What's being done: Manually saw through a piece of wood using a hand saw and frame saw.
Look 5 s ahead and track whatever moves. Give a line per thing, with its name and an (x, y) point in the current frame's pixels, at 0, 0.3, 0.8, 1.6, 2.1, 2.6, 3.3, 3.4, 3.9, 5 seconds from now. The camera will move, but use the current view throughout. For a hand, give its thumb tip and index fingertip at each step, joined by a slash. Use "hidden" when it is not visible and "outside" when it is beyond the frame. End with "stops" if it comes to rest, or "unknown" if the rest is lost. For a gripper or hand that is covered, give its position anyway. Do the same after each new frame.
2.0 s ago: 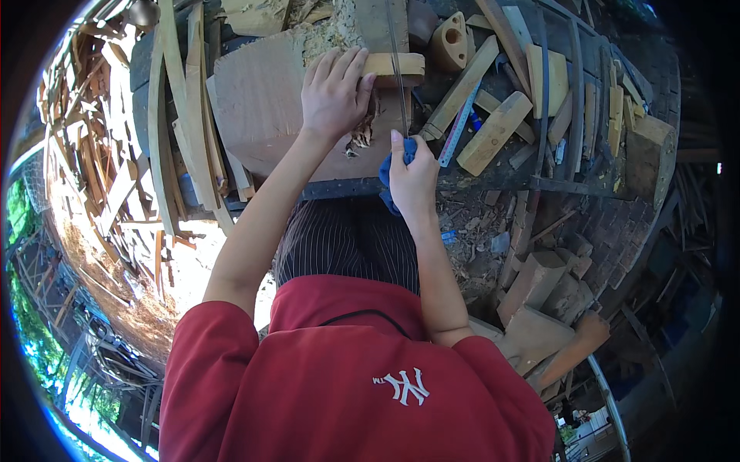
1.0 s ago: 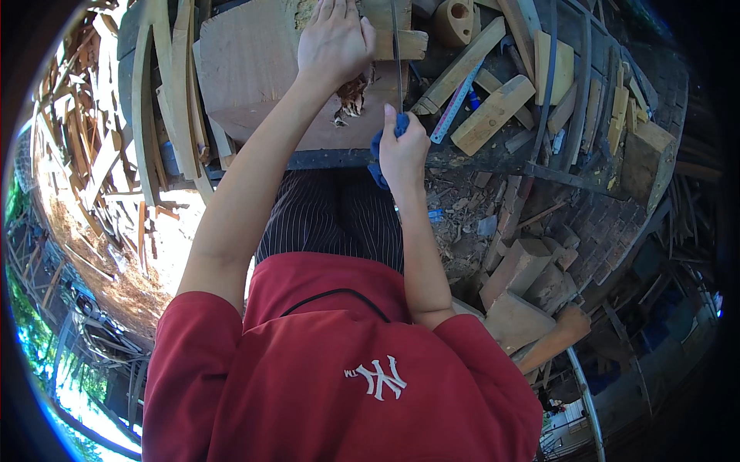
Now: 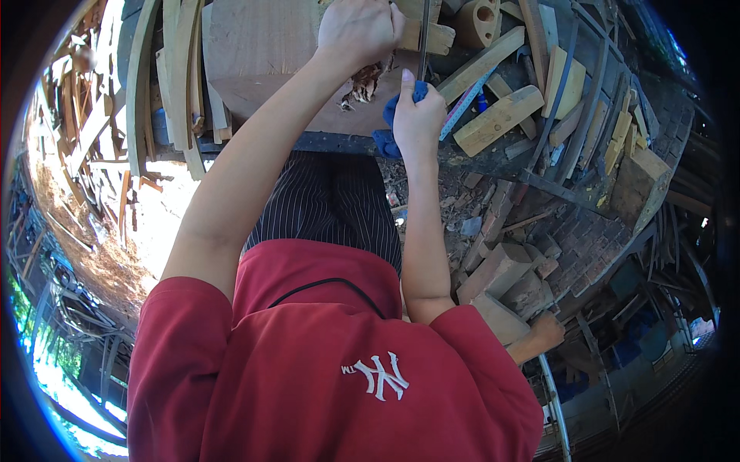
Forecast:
hand saw with blue cloth-wrapped handle: (422, 64) (422, 66) (419, 73) (414, 84) (419, 67) (421, 62) (413, 85) (413, 102) (413, 87) (416, 58)
right hand: (405, 78)/(405, 110) (407, 75)/(406, 110) (402, 82)/(402, 114) (395, 96)/(392, 118) (398, 84)/(396, 112) (402, 77)/(397, 113) (398, 92)/(394, 122) (395, 112)/(393, 143) (399, 102)/(398, 133) (398, 81)/(394, 109)

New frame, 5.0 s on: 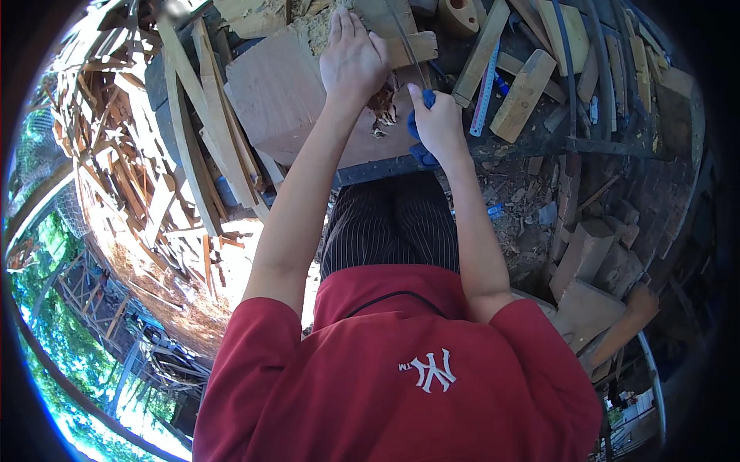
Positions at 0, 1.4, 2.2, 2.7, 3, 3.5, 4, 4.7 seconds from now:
hand saw with blue cloth-wrapped handle: (420, 72) (434, 104) (425, 61) (429, 93) (430, 80) (429, 85) (427, 74) (421, 88)
right hand: (413, 99)/(421, 125) (420, 111)/(432, 143) (416, 81)/(428, 113) (417, 106)/(430, 139) (416, 97)/(429, 129) (419, 100)/(431, 132) (415, 89)/(426, 120) (410, 102)/(418, 125)

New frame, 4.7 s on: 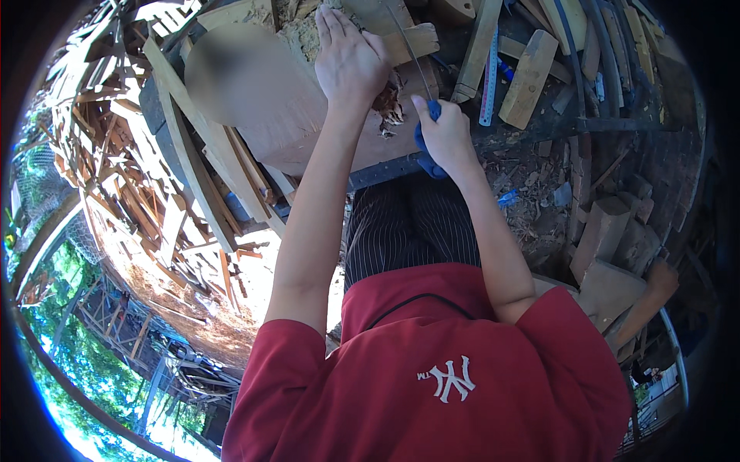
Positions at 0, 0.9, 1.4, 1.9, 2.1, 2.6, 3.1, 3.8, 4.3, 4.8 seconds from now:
hand saw with blue cloth-wrapped handle: (423, 80) (419, 66) (434, 102) (425, 58) (440, 93) (435, 79) (434, 74) (424, 57) (429, 89) (446, 94)
right hand: (413, 95)/(425, 119) (408, 81)/(427, 113) (425, 122)/(444, 149) (415, 81)/(434, 115) (429, 114)/(444, 145) (422, 102)/(436, 131) (424, 95)/(439, 124) (410, 78)/(426, 105) (420, 114)/(432, 137) (433, 114)/(449, 143)

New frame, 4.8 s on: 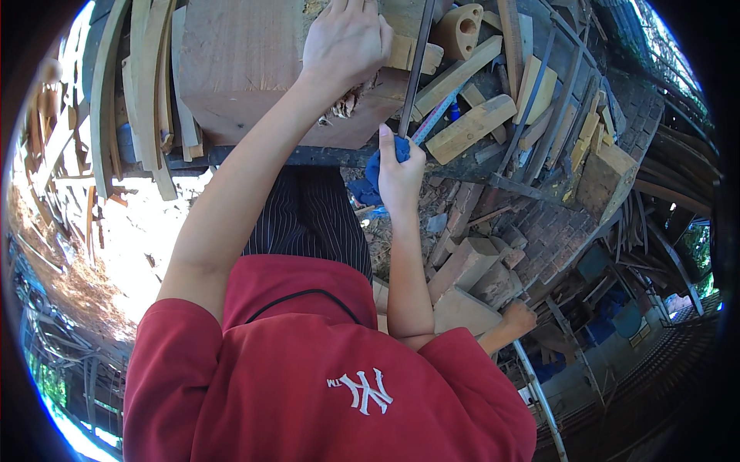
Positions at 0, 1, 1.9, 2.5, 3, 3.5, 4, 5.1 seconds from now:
hand saw with blue cloth-wrapped handle: (407, 113) (397, 118) (387, 132) (387, 90) (384, 95) (384, 121) (385, 128) (393, 101)
right hand: (385, 126)/(384, 158) (378, 131)/(376, 162) (376, 143)/(373, 170) (374, 106)/(368, 132) (374, 110)/(367, 132) (372, 137)/(367, 160) (374, 139)/(370, 163) (380, 123)/(374, 148)

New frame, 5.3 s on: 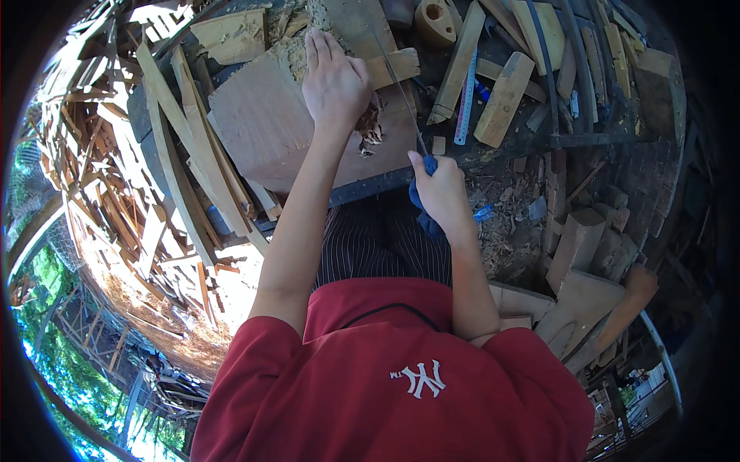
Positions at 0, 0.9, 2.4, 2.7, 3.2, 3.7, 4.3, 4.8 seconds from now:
hand saw with blue cloth-wrapped handle: (419, 133) (411, 106) (416, 108) (412, 104) (418, 124) (421, 133) (412, 99) (414, 128)
left hand: (348, 57)/(326, 35) (337, 178)/(332, 160) (363, 59)/(329, 27) stops
right hand: (411, 150)/(421, 173) (398, 124)/(412, 150) (402, 127)/(410, 156) (402, 126)/(411, 155) (405, 142)/(413, 172) (407, 150)/(417, 178) (401, 119)/(409, 152) (400, 140)/(410, 171)

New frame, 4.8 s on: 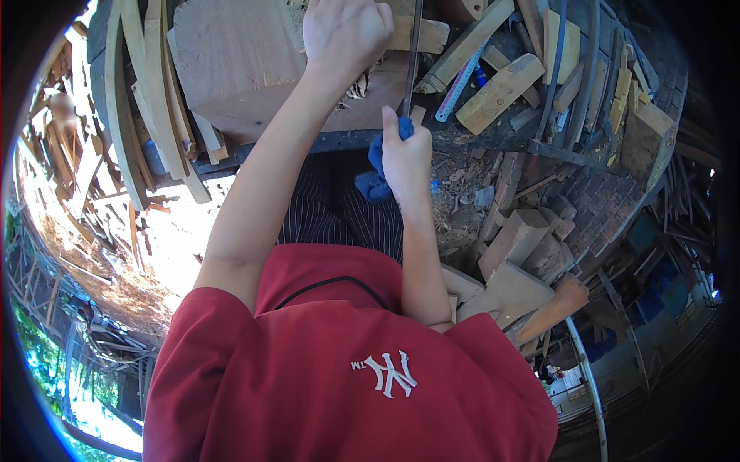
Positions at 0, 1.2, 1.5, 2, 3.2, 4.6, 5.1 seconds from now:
hand saw with blue cloth-wrapped handle: (409, 92) (407, 95) (406, 98) (418, 54) (489, 163) (549, 290) (542, 306)
left hand: outside (372, 3)/outside (375, 2)/outside outside (388, 3)/outside outside outside
right hand: (389, 100)/(389, 137) (389, 113)/(389, 139) (386, 105)/(386, 133) (394, 74)/(390, 105) (467, 183)/(454, 201) (529, 292)/(510, 288) (526, 305)/(505, 298)

